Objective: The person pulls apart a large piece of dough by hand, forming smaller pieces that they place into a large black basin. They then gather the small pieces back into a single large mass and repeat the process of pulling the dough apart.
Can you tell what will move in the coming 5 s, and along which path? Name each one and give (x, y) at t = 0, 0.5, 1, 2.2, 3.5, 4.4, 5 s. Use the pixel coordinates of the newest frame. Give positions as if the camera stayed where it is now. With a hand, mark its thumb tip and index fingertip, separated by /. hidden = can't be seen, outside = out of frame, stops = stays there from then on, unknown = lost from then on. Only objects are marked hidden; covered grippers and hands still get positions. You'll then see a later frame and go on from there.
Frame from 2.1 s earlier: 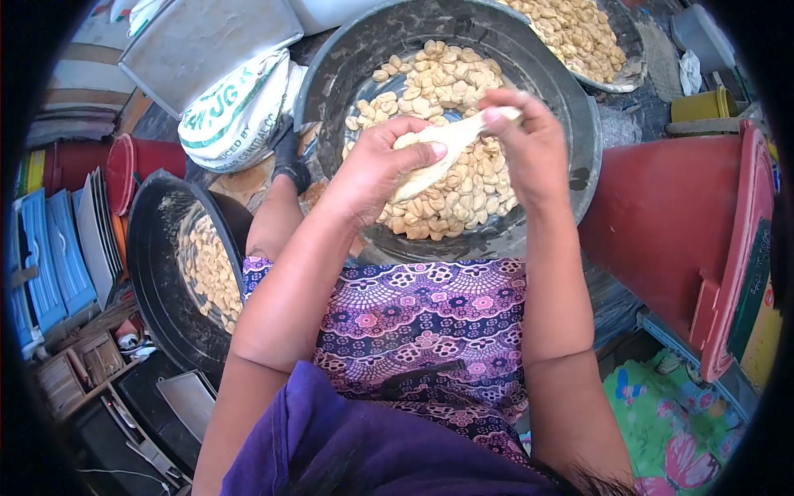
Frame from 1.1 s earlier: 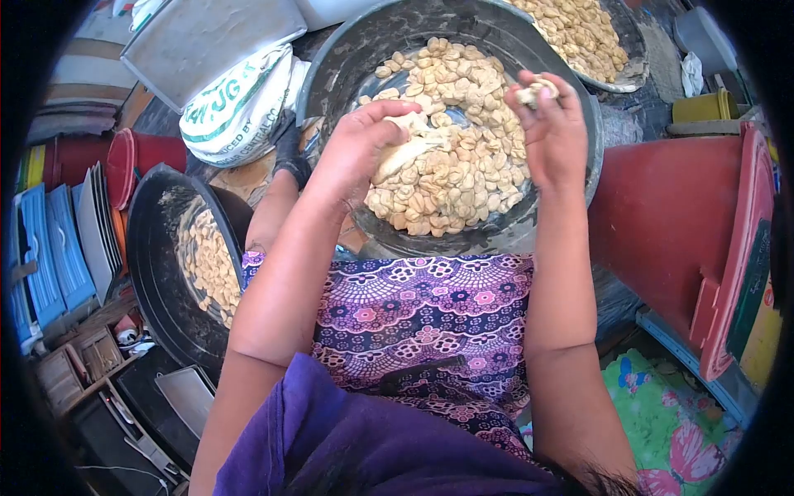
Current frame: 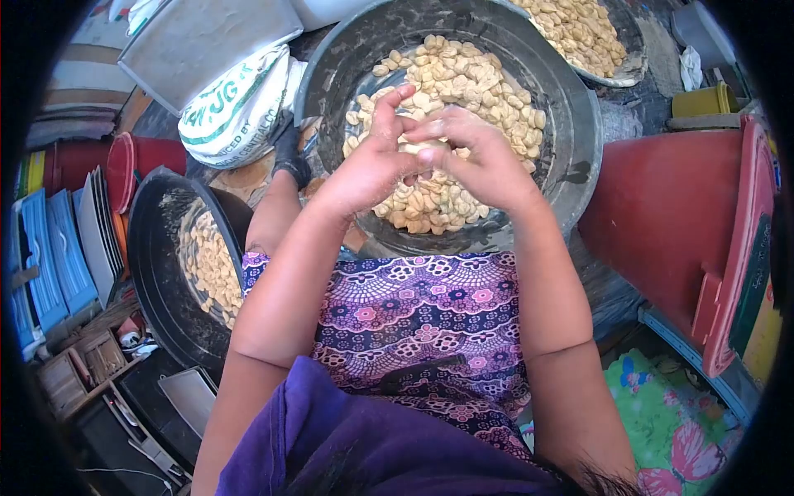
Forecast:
large piece of pale dough: (418, 149) (433, 140) (433, 126) (408, 120) hidden hidden hidden
pile of small dough pieces: (449, 105) (449, 105) (449, 105) (449, 105) (440, 118) (429, 117) (432, 117)
left hand: (417, 162)/(411, 93) (411, 168)/(421, 94) (431, 136)/(435, 120) (405, 128)/(399, 117) (349, 147)/(363, 148) (370, 134)/(373, 140) (366, 129)/(353, 134)
right hand: (425, 158)/(415, 134) (439, 134)/(434, 130) (437, 132)/(431, 112) (422, 122)/(414, 103) (394, 170)/(409, 147) (389, 175)/(394, 155) (383, 190)/(387, 172)

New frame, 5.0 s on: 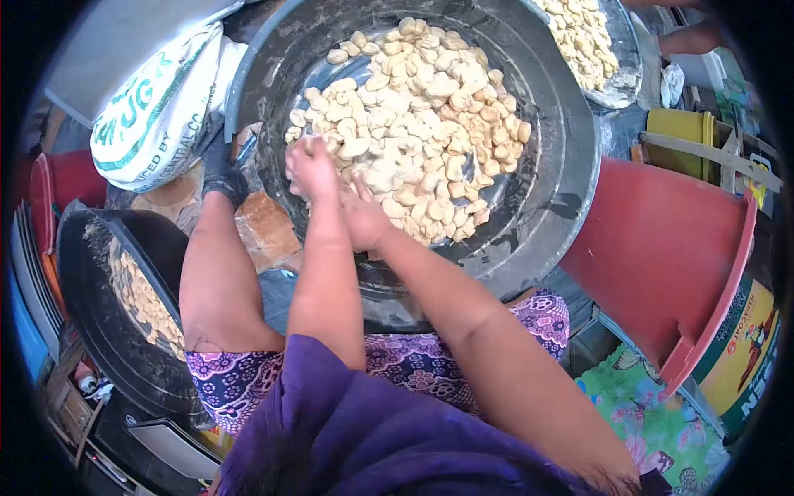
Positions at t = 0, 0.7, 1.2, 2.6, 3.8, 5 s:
pile of small dough pieces: (409, 130) (405, 137) (404, 129) (402, 120) (406, 122) (470, 213)
left hand: (319, 137)/(300, 139) (322, 153)/(298, 153) (302, 144)/(296, 151) (428, 211)/(423, 213) (413, 129)/(403, 122) (516, 148)/(498, 121)
right hand: (341, 216)/(344, 191) (457, 168)/(469, 171) (342, 112)/(344, 124) (419, 147)/(432, 130) (486, 122)/(493, 131) (514, 206)/(532, 152)

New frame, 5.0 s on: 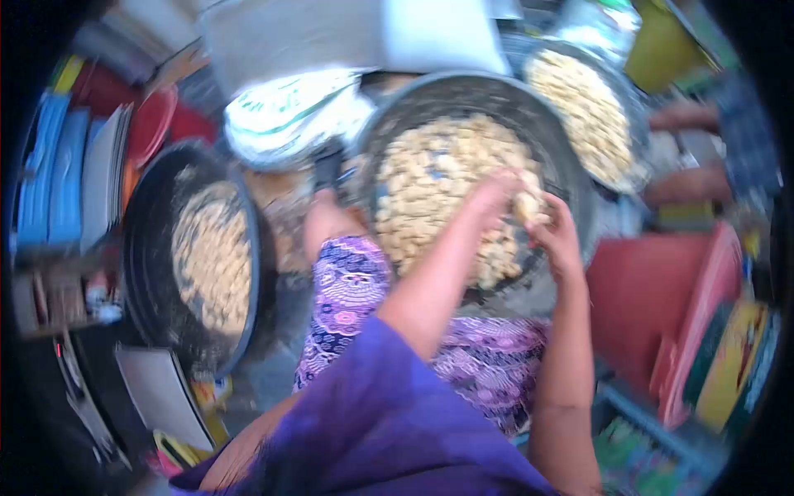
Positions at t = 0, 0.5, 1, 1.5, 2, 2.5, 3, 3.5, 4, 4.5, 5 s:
pile of small dough pieces: (444, 186) (444, 186) (444, 186) (444, 186) (444, 186) (444, 186) (444, 186) (444, 186) (460, 202) (461, 188) (461, 188)
clump of stuck dough pieces: (531, 201) (523, 260) (493, 240) (499, 243) (480, 241) (492, 248) hidden hidden hidden hidden hidden
left hand: (530, 186)/(523, 175) (514, 255)/(511, 224) (492, 242)/(493, 228) (504, 234)/(506, 224) (493, 213)/(499, 215) (499, 243)/(500, 232) (459, 205)/(461, 199) (459, 199)/(459, 196) (446, 216)/(448, 216) (479, 217)/(477, 215) (479, 203)/(479, 208)
right hand: (528, 224)/(543, 197) (547, 263)/(547, 245) (502, 246)/(504, 228) (516, 239)/(517, 218) (499, 251)/(503, 221) (498, 233)/(499, 217) (537, 224)/(542, 209) (537, 219)/(538, 203) (500, 270)/(516, 258) (484, 224)/(484, 217) (487, 209)/(487, 201)

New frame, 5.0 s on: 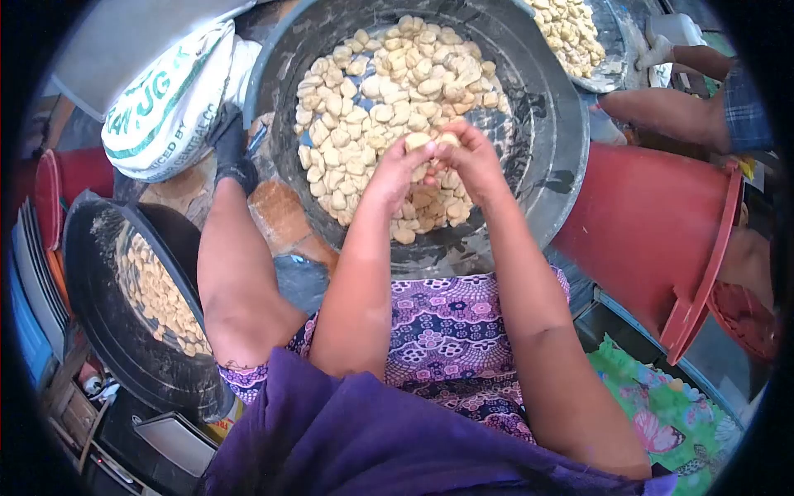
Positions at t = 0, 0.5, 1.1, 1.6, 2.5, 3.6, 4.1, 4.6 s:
pile of small dough pieces: (395, 118) (395, 118) (395, 118) (408, 116) (401, 113) (401, 109) (396, 112) (408, 105)
small clump of dough: (429, 145) (417, 173) hidden hidden hidden hidden hidden hidden
left hand: (429, 139)/(430, 142) (396, 123)/(437, 161) (400, 128)/(413, 145) (343, 138)/(360, 140) (350, 140)/(356, 141) (352, 138)/(354, 135) (371, 125)/(372, 123) (417, 132)/(423, 122)
right hand: (442, 143)/(440, 131) (415, 158)/(407, 138) (489, 112)/(478, 117) (380, 152)/(406, 131) (397, 185)/(390, 155) (407, 121)/(396, 127) (378, 150)/(379, 126) (417, 103)/(412, 93)

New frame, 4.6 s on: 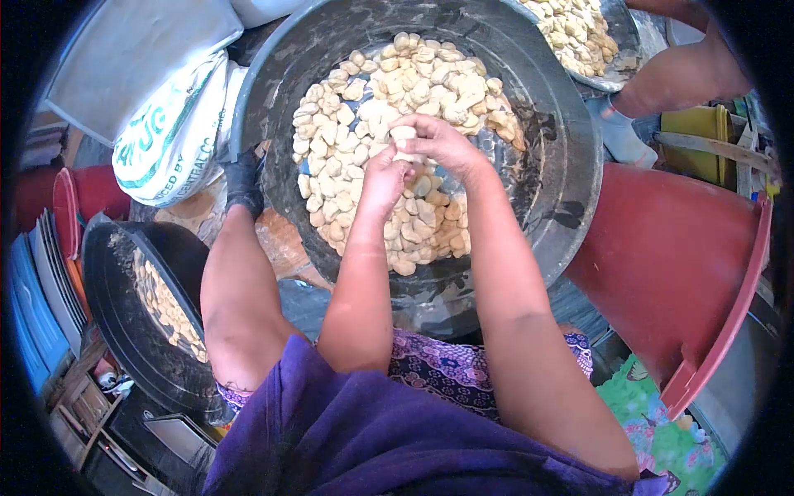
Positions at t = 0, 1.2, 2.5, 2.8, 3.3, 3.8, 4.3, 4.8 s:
pile of small dough pieces: (397, 136) (393, 137) (380, 141) (390, 139) (395, 143) (388, 139) (381, 145) (382, 132)
left hand: (408, 164)/(415, 153) (363, 159)/(370, 157) (352, 141)/(358, 136) (339, 150)/(347, 152) (364, 149)/(364, 146) (368, 123)/(368, 124) (361, 142)/(360, 135) (356, 147)/(358, 141)
right hand: (405, 134)/(402, 121) (402, 150)/(430, 122) (447, 91)/(436, 83) (360, 178)/(368, 147) (452, 122)/(470, 88) (413, 111)/(405, 97) (435, 79)/(437, 85) (390, 170)/(400, 141)

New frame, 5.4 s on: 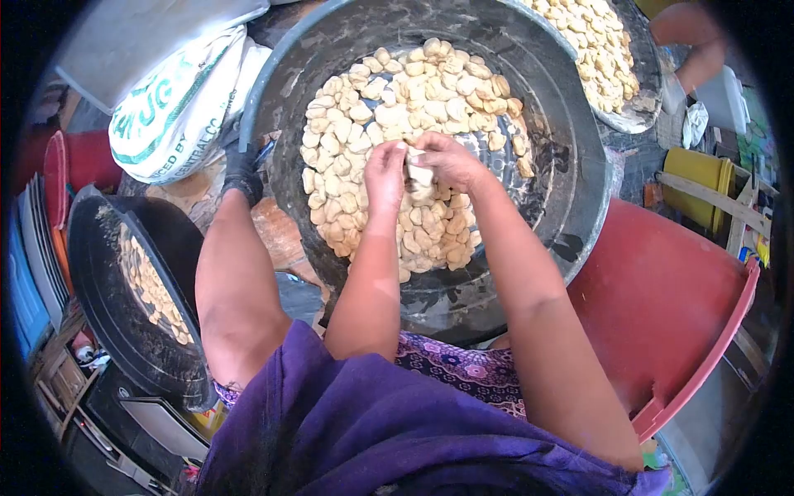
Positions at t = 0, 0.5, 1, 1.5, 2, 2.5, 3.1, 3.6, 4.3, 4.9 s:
clump of stuck dough pieces: (418, 171) (409, 136) (391, 151) (401, 134) (389, 157) (387, 159) (386, 152) hidden hidden hidden
left hand: (395, 145)/(399, 144) (394, 128)/(404, 126) (378, 130)/(392, 130) (398, 131)/(399, 120) (358, 120)/(396, 121) (371, 126)/(394, 122) (374, 138)/(375, 127) (334, 149)/(341, 142) (378, 98)/(378, 95) (408, 116)/(398, 121)
right hand: (416, 158)/(414, 149) (422, 139)/(409, 114) (461, 82)/(453, 76) (429, 95)/(427, 89) (428, 91)/(428, 81) (441, 86)/(434, 82) (474, 86)/(467, 98) (373, 138)/(411, 118) (416, 210)/(403, 174) (416, 97)/(416, 126)

